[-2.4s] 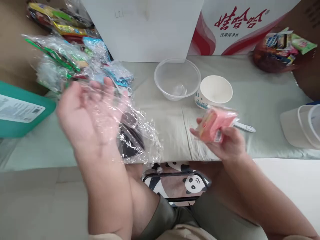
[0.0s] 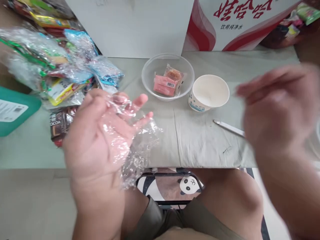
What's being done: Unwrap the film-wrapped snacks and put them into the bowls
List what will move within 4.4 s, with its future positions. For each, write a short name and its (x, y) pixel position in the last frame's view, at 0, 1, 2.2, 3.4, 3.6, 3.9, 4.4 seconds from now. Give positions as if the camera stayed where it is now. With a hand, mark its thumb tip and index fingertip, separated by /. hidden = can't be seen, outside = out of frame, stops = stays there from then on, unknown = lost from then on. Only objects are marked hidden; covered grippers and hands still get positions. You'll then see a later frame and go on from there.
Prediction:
clear plastic film: (134, 141) (177, 133) (172, 144) (169, 133) (169, 132) (171, 126) (172, 146)
left hand: (107, 96)/(105, 107) (142, 107)/(140, 119) (125, 133)/(117, 126) (134, 112)/(127, 110) (147, 129)/(134, 110) (140, 122)/(135, 115) (129, 136)/(127, 116)
right hand: (257, 79)/(260, 69) (223, 108)/(221, 111) (233, 144)/(240, 120) unknown

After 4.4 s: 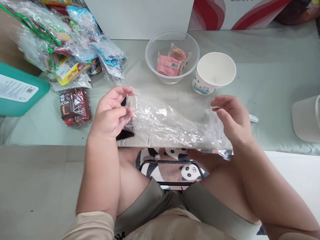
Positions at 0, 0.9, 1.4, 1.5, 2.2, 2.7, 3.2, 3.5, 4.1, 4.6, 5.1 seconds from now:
clear plastic film: (173, 123) (176, 120) (179, 121) (182, 121) (179, 124) (178, 128) (175, 130) (176, 125) (179, 115) (179, 115) (179, 125)
left hand: (132, 112)/(130, 92) (170, 116)/(170, 108) (165, 110)/(168, 110) (167, 106)/(169, 109) (169, 122)/(170, 125) (163, 124)/(171, 127) (162, 110)/(171, 120) (166, 121)/(168, 109) (167, 114)/(164, 101) (171, 115)/(169, 115) (162, 112)/(164, 117)
right hand: (216, 109)/(214, 101) (171, 121)/(182, 120) (192, 109)/(193, 113) (191, 112)/(192, 112) (191, 121)/(185, 126) (192, 127)/(185, 134) (182, 123)/(183, 125) (186, 122)/(193, 101) (188, 118)/(191, 106) (182, 121)/(181, 115) (196, 117)/(191, 122)

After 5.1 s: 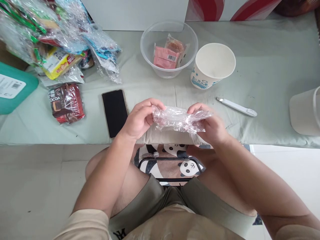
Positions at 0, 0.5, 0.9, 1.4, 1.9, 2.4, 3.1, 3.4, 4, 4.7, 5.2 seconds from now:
clear plastic film: (178, 120) (171, 123) (177, 123) (176, 116) (178, 115) (175, 107) (206, 70) stops
white and blue snack packets: (105, 52) (105, 52) (105, 52) (105, 52) (105, 52) (105, 52) (105, 52) (105, 52) (97, 47) (102, 64) (138, 101)
clear plastic film: hidden hidden hidden hidden hidden hidden hidden hidden hidden (102, 64) (137, 101)
left hand: (160, 106)/(162, 111) (164, 117)/(166, 105) (169, 118)/(177, 109) (173, 118)/(176, 110) (173, 124)/(177, 106) (174, 117)/(173, 113) (163, 109)/(164, 96) (146, 99)/(144, 87) (95, 97)/(88, 84) (96, 97)/(85, 89) (127, 93)/(115, 73)
right hand: (195, 111)/(190, 116) (175, 135)/(173, 126) (175, 131)/(173, 123) (176, 124)/(183, 111) (184, 109)/(182, 113) (178, 107)/(177, 106) (241, 49)/(241, 33) (160, 92)/(151, 86) (97, 67)/(101, 48) (105, 69)/(102, 45) (153, 116)/(154, 91)

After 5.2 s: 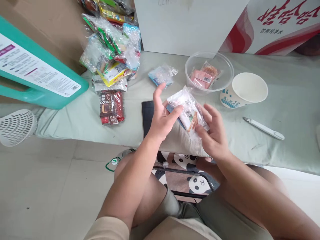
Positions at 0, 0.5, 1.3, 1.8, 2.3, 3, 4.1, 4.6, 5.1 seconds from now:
white and blue snack packets: (185, 111) (202, 124) (206, 126) (203, 124) (202, 116) (206, 116) (205, 113) (200, 108) (193, 102)
clear plastic film: (186, 111) (205, 129) (207, 129) (205, 125) (205, 117) (208, 116) (208, 114) (202, 109) (196, 104)
white utility knife: (264, 129) (264, 129) (264, 129) (264, 129) (260, 124) (220, 128) stops
left hand: (183, 105)/(170, 87) (195, 111)/(195, 107) (206, 124)/(210, 128) (202, 125)/(206, 116) (211, 118)/(198, 105) (213, 121)/(203, 109) (208, 114)/(199, 103) (201, 111)/(193, 98) (195, 105)/(186, 93)
right hand: (197, 126)/(202, 105) (216, 140)/(209, 128) (209, 132)/(213, 140) (214, 130)/(216, 130) (257, 129)/(259, 122) (212, 129)/(207, 133) (211, 132)/(213, 139) (209, 133)/(212, 141) (207, 135)/(212, 142)

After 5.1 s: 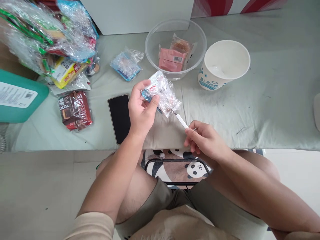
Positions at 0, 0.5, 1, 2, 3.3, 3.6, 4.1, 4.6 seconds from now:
white and blue snack packets: (160, 93) (149, 88) (169, 105) (182, 120) (185, 122) (189, 117) (188, 122) (182, 127)
clear plastic film: (162, 95) (151, 88) (172, 109) (181, 121) (181, 119) (182, 122) (179, 125) (169, 121)
white utility knife: (182, 122) (207, 114) (234, 111) stops
left hand: (159, 97)/(150, 83) (141, 88)/(133, 76) (149, 90)/(156, 87) (173, 95)/(171, 104) (174, 113)/(169, 116) (174, 119)/(169, 122) (181, 120)/(176, 112) (158, 86)/(146, 103)
right hand: (180, 130)/(188, 136) (207, 118)/(212, 119) (229, 112)/(221, 102) (185, 125)/(184, 109) (191, 115)/(188, 109) (190, 115)/(192, 109) (185, 120)/(187, 107) (185, 126)/(180, 115)

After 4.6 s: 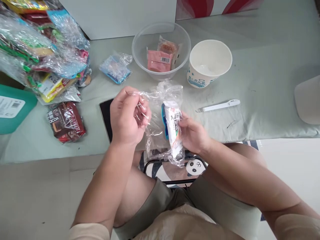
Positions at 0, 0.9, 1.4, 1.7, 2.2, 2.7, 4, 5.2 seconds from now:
white and blue snack packets: (173, 125) (172, 118) (171, 118) (174, 115) (176, 124) (176, 124) (184, 118) (158, 57)
clear plastic film: (159, 120) (147, 109) (151, 113) (152, 119) (162, 122) (160, 113) (148, 109) (141, 130)
left hand: (142, 87)/(135, 104) (110, 45)/(116, 94) (153, 104)/(143, 98) (157, 87)/(146, 100) (175, 102)/(161, 107) (138, 77)/(132, 91) (101, 66)/(99, 84) (141, 92)/(138, 103)
right hand: (176, 124)/(171, 114) (175, 126)/(162, 129) (174, 129)/(167, 120) (179, 116)/(174, 111) (170, 100)/(164, 99) (191, 89)/(186, 89) (179, 118)/(190, 111) (158, 122)/(156, 97)

